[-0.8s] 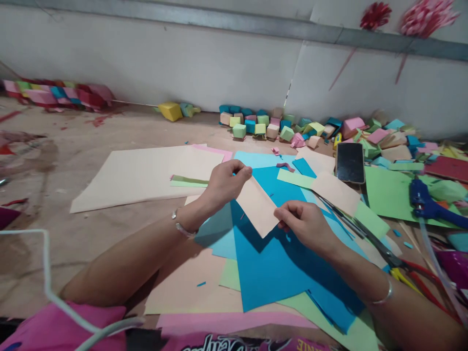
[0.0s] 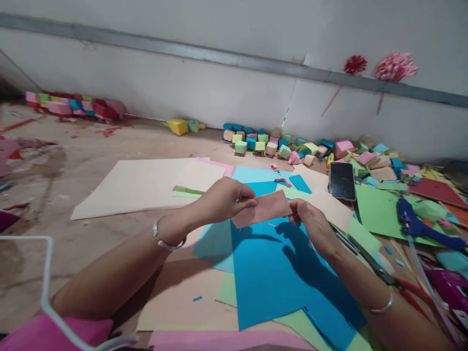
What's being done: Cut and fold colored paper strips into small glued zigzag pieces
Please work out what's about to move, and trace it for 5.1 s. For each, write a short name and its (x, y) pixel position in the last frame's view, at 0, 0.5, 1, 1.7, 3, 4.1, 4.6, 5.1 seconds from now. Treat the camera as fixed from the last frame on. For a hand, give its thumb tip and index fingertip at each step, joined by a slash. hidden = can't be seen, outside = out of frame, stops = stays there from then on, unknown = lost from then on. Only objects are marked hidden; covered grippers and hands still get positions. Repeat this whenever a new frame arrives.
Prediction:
small peach paper rectangle: (262, 209) (263, 231) (263, 227) (266, 227) (259, 226) (259, 238) (256, 239) (257, 245)
left hand: (256, 201)/(253, 209) (260, 221)/(264, 218) (260, 235)/(269, 234) (264, 238)/(273, 236) (248, 235)/(251, 216) (252, 227)/(262, 218) (251, 224)/(261, 217) (266, 228)/(266, 216)
right hand: (293, 204)/(288, 217) (282, 225)/(281, 219) (272, 239)/(273, 249) (287, 228)/(291, 230) (278, 229)/(277, 231) (275, 222)/(263, 214) (268, 232)/(267, 221) (278, 235)/(267, 236)

